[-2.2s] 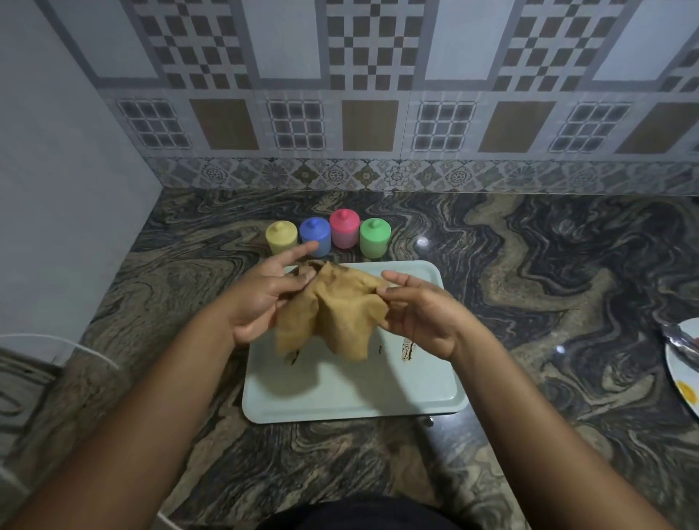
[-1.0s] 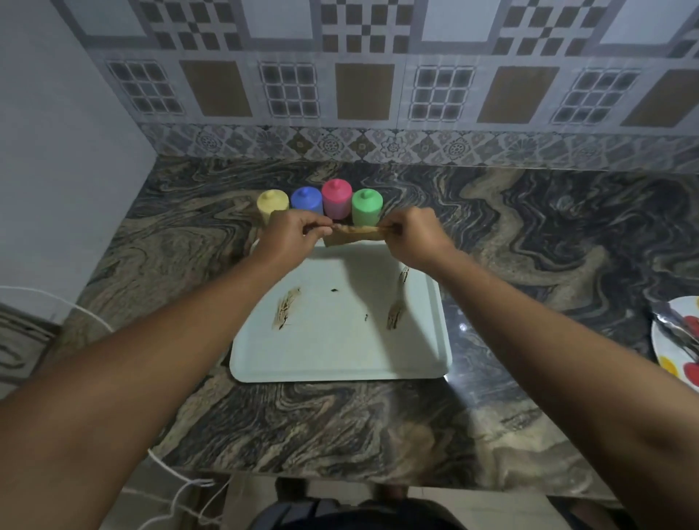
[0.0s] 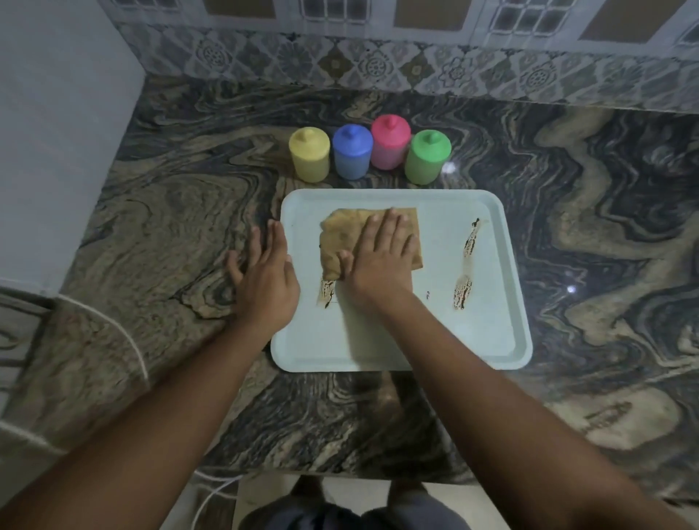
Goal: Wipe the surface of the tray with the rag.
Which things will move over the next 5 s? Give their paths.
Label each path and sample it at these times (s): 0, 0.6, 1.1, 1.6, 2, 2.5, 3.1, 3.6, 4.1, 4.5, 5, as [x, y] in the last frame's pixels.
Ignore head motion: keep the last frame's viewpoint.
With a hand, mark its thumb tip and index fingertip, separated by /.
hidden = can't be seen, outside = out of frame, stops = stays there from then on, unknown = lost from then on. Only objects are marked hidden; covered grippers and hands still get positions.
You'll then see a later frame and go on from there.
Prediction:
tan cloth rag: [369, 242] [401, 230] [444, 220] [452, 230] [462, 285] [440, 308] [429, 286] [343, 294] [331, 277] [342, 251] [349, 246]
right hand: [348, 247]/[382, 219] [381, 236]/[417, 211] [425, 225]/[465, 205] [433, 233]/[468, 210] [447, 289]/[475, 255] [423, 317]/[449, 275] [413, 292]/[439, 253] [323, 306]/[333, 262] [305, 297]/[303, 260] [321, 263]/[323, 227] [327, 255]/[333, 220]

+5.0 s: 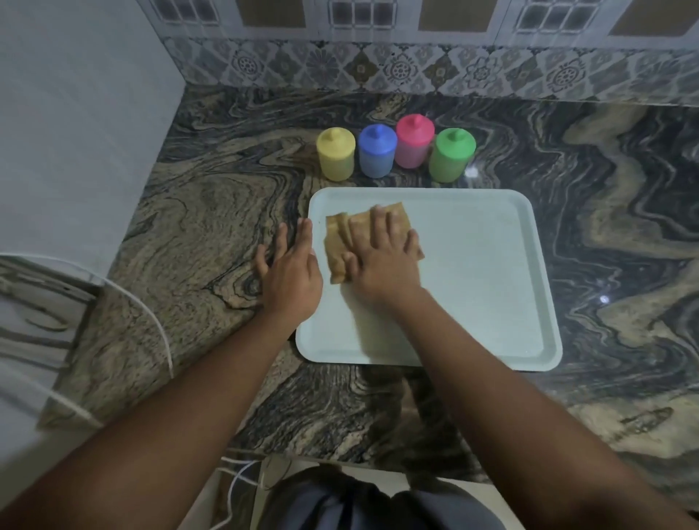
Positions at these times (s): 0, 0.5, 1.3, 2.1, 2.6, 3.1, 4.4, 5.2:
tan cloth rag: [372, 243] [404, 236] [378, 307] [472, 270] [449, 297] [432, 313] [449, 262] [418, 267]
left hand: [306, 252]/[304, 218] [307, 253]/[305, 218] [307, 251]/[304, 218] [305, 253]/[304, 220] [304, 253]/[303, 220] [305, 254]/[302, 220] [308, 255]/[304, 220] [318, 231]/[309, 216]
right hand: [351, 251]/[357, 217] [382, 243]/[401, 210] [359, 327]/[365, 279] [451, 277]/[470, 240] [433, 309]/[447, 264] [418, 333]/[419, 283] [425, 269]/[442, 231] [420, 259]/[428, 233]

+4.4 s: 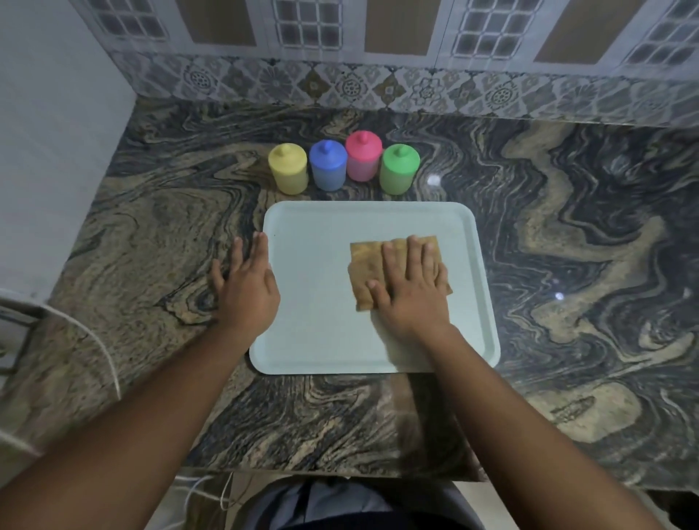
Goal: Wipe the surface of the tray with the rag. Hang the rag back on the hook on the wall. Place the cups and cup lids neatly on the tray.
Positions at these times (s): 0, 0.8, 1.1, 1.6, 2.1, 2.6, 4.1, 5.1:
tan cloth rag: [399, 271] [368, 277] [371, 273] [373, 271] [306, 212] hidden hidden hidden
left hand: [263, 268]/[258, 233] [270, 245]/[261, 230] [360, 310]/[349, 290] [353, 303]/[347, 298] [239, 174]/[242, 153] unknown
right hand: [376, 278]/[392, 241] [369, 270]/[377, 244] [401, 300]/[403, 290] [406, 290]/[404, 280] [346, 167]/[330, 148] unknown

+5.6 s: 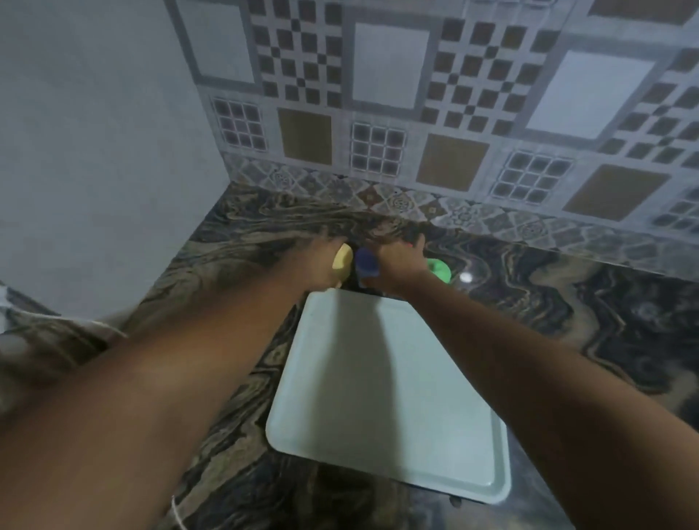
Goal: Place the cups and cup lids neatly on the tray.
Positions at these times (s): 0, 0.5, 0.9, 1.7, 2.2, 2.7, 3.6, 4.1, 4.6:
yellow lidded cup: [341, 261] [339, 258] [327, 279] [329, 300] stops
blue lidded cup: [367, 264] [359, 261] [363, 283] [353, 304] [366, 311] stops
pink lidded cup: [402, 258] [402, 258] [402, 258] [402, 258] [402, 258] [413, 264] [412, 291] [402, 313] [395, 312]
green lidded cup: [438, 271] [438, 271] [438, 271] [438, 271] [438, 271] [431, 274] [445, 295] [431, 317] [431, 319]
left hand: [339, 281]/[342, 235] [336, 271]/[345, 244] [324, 298]/[333, 266] [327, 319]/[335, 284] [364, 273]/[353, 231] [422, 279]/[427, 235] [411, 309]/[421, 274] [400, 333]/[408, 297] [389, 310]/[383, 260]
right hand: [360, 283]/[368, 241] [362, 271]/[369, 251] [362, 303]/[369, 270] [347, 326]/[361, 287] [385, 305]/[419, 261] [415, 293]/[441, 253] [433, 312]/[450, 279] [419, 335]/[437, 299] [457, 362]/[488, 313]

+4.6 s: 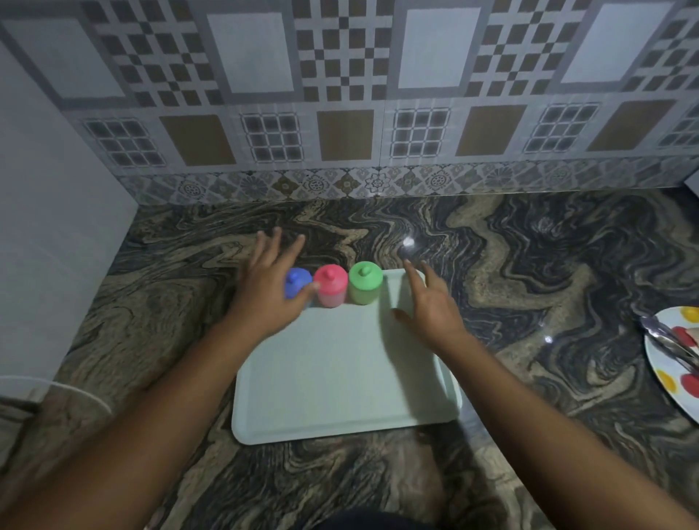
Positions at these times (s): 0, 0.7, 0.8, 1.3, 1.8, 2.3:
pale green tray: [344, 354] [342, 351] [343, 350] [348, 302] [337, 242] [333, 247]
left hand: [316, 281]/[300, 238] [245, 357]/[235, 345] [243, 358]/[239, 347] [250, 298]/[251, 287] [252, 241]/[252, 237] [255, 243]/[250, 237]
right hand: [395, 312]/[411, 261] [444, 354]/[437, 329] [444, 354]/[438, 329] [451, 310]/[447, 307] [423, 240]/[420, 228] [413, 245]/[412, 235]

